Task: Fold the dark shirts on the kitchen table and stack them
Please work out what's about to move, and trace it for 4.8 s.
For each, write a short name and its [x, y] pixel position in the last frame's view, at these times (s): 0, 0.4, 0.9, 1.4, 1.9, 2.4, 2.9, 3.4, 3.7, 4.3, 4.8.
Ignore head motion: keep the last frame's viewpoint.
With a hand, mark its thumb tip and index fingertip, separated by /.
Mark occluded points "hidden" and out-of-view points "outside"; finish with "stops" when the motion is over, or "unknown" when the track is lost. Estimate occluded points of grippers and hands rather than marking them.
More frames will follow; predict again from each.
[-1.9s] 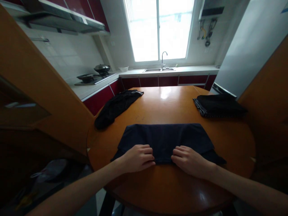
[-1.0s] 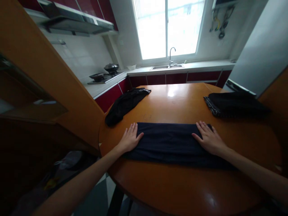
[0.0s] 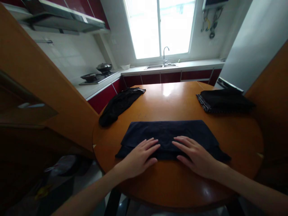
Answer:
navy blue shirt: [168, 137] [168, 137] [168, 137] [167, 139] [167, 129] [166, 119] stops
left hand: [154, 158]/[160, 145] [163, 171]/[167, 150] [137, 140]/[136, 133] [137, 121]/[134, 120] [139, 116]/[136, 118] [161, 111]/[161, 107] [167, 119]/[167, 111] [168, 120]/[167, 111] [169, 124]/[168, 115] [172, 132]/[169, 117] [148, 124]/[142, 117]
right hand: [181, 156]/[174, 145] [175, 167]/[167, 148] [189, 149]/[184, 138] [196, 119]/[196, 118] [193, 117]/[195, 118] [171, 107]/[172, 102] [168, 115]/[171, 108] [184, 110]/[191, 105] [170, 122]/[171, 113] [168, 117]/[168, 111] [164, 119]/[166, 111]

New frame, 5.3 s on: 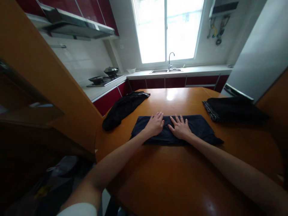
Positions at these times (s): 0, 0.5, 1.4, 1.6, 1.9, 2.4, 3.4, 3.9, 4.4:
navy blue shirt: [170, 131] [170, 131] [170, 131] [170, 131] [170, 131] [179, 127] [178, 128] [177, 126] [168, 129]
left hand: [163, 121]/[162, 115] [159, 124]/[155, 116] [159, 158]/[166, 143] [155, 165]/[164, 149] [169, 131]/[174, 131] [182, 138]/[181, 126] [177, 127]/[175, 118] [181, 134]/[175, 121] [164, 110]/[167, 109]
right hand: [168, 125]/[171, 117] [178, 123]/[181, 116] [183, 160]/[176, 141] [187, 162]/[180, 146] [198, 119]/[196, 115] [195, 116]/[196, 114] [198, 121]/[197, 120] [196, 114]/[196, 113] [166, 106]/[167, 104]

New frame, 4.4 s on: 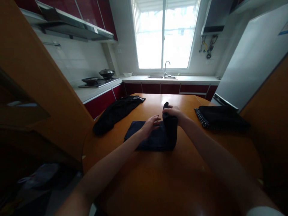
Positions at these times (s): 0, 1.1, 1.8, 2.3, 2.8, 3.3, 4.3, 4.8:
navy blue shirt: [162, 134] [148, 130] [146, 135] [144, 136] [147, 137] [147, 137] [144, 135] [144, 135]
left hand: [159, 116]/[161, 115] [140, 126]/[141, 116] [137, 133]/[136, 124] [134, 134]/[134, 125] [146, 124]/[147, 118] [150, 128]/[148, 121] [134, 128]/[131, 130] [134, 126]/[132, 128]
right hand: [161, 112]/[161, 110] [158, 114]/[157, 118] [151, 119]/[153, 120] stops

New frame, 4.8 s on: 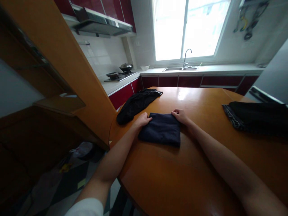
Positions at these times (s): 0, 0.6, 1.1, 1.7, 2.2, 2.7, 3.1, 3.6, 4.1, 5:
left hand: [152, 118]/[149, 120] [154, 119]/[150, 122] [165, 121]/[165, 114] [163, 120]/[162, 114] [163, 120]/[162, 114] unknown
right hand: [171, 112]/[171, 114] [171, 113]/[172, 115] [171, 113]/[172, 115] [175, 141]/[172, 127] [177, 142]/[171, 126] [179, 145]/[173, 128] [180, 141]/[171, 126] [179, 144]/[173, 130] [177, 113]/[177, 110] [174, 114]/[175, 113]

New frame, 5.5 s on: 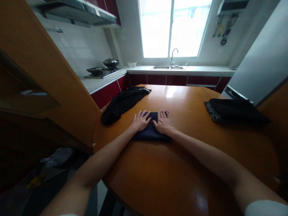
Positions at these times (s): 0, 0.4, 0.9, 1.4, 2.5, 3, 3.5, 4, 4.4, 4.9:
navy blue shirt: [152, 129] [152, 129] [152, 129] [152, 129] [184, 118] [243, 99] [238, 105] [235, 107] stops
left hand: [151, 118]/[150, 112] [151, 118]/[150, 111] [149, 117]/[148, 111] [137, 115]/[136, 116] [172, 113]/[169, 103] [225, 96]/[219, 85] [223, 102]/[215, 94] [239, 105]/[229, 99] [238, 106]/[227, 99] [195, 94]/[188, 90]
right hand: [153, 121]/[159, 112] [160, 115]/[165, 108] [149, 152]/[149, 134] [169, 120]/[169, 118] [196, 112]/[194, 111] [252, 94]/[252, 95] [242, 97]/[245, 97] [233, 96]/[234, 94] [232, 96]/[233, 95] [261, 80]/[253, 77]

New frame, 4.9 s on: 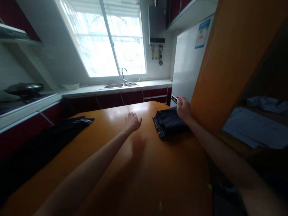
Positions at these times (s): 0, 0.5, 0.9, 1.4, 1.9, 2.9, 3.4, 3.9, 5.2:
black shirt with white stripes: [43, 143] [43, 143] [43, 143] [43, 143] [43, 143] [50, 149] [66, 151] [81, 158] [108, 148]
left hand: [141, 117]/[135, 113] [113, 165]/[118, 153] [113, 170]/[117, 157] [113, 170]/[117, 157] [111, 171]/[116, 158] [22, 185]/[26, 174] [82, 167]/[93, 156] [111, 186]/[119, 178] [64, 164]/[69, 158]
right hand: [179, 99]/[175, 96] [114, 163]/[116, 151] [112, 171]/[114, 157] [114, 172]/[115, 157] [115, 172]/[116, 159] [118, 170]/[118, 159] [118, 170]/[118, 160] [116, 161]/[115, 156] [116, 163]/[118, 158]

